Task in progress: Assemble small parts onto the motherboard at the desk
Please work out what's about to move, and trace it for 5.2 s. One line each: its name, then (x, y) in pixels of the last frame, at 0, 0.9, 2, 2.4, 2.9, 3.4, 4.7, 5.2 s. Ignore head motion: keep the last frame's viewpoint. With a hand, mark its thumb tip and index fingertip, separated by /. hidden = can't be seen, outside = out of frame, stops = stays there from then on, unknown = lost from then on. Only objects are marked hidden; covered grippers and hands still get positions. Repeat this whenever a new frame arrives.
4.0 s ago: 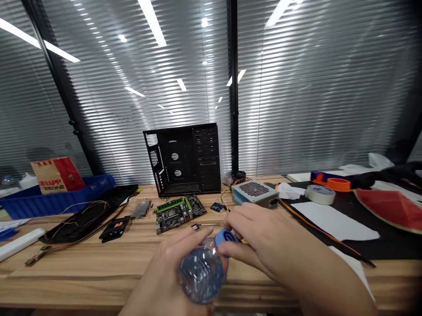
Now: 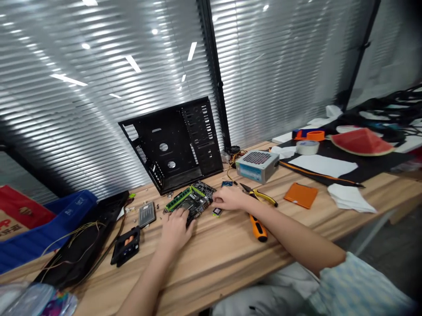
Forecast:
black and green motherboard: (190, 203) (192, 205) (193, 204) (196, 205) (198, 210) (203, 215) stops
small square CPU chip: (217, 212) (216, 213) (223, 195) (226, 193) (228, 195) stops
orange and black screwdriver: (257, 226) (257, 226) (257, 226) (257, 226) (257, 226) (257, 226) (256, 219) (255, 210)
left hand: (193, 219)/(189, 213) (199, 216)/(197, 208) (205, 212)/(204, 203) (205, 211)/(205, 211) (208, 217)/(210, 208) (216, 226)/(217, 218) (181, 208)/(179, 207) (173, 207)/(175, 208)
right hand: (214, 206)/(218, 204) (215, 218)/(212, 212) (223, 200)/(217, 193) (227, 197)/(221, 189) (231, 198)/(222, 192) (233, 197)/(222, 192) (248, 206)/(246, 204) (242, 187)/(240, 187)

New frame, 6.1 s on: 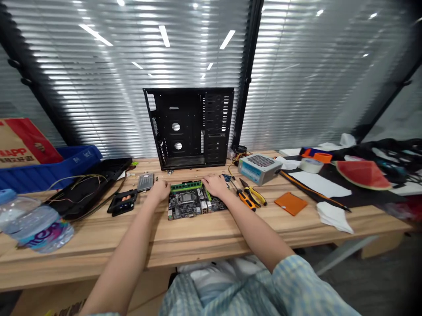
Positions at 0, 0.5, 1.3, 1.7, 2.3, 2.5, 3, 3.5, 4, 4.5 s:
green RAM stick: (187, 183) (180, 188) stops

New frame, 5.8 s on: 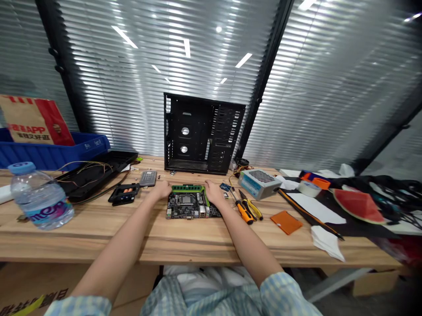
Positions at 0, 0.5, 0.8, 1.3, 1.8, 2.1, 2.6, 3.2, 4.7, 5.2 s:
left hand: (170, 185)/(169, 189) (176, 180)/(168, 188) (176, 181)/(169, 188) (176, 178)/(168, 184) (180, 185)/(174, 186) (179, 184)/(173, 186) (178, 180)/(174, 183) (174, 183)/(174, 184) (173, 179)/(168, 186) (177, 189)/(170, 190)

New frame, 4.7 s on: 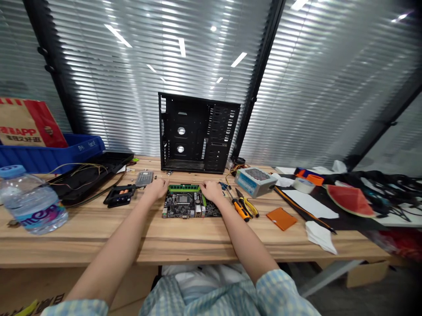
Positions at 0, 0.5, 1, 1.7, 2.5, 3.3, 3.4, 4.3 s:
left hand: (169, 180)/(165, 187) (174, 189)/(167, 190) stops
right hand: (201, 185)/(204, 189) (198, 188)/(202, 190) (198, 188)/(202, 189) (199, 188)/(202, 189) (199, 188)/(202, 189) (199, 188)/(201, 189) (199, 188)/(201, 188) (197, 192)/(203, 187)

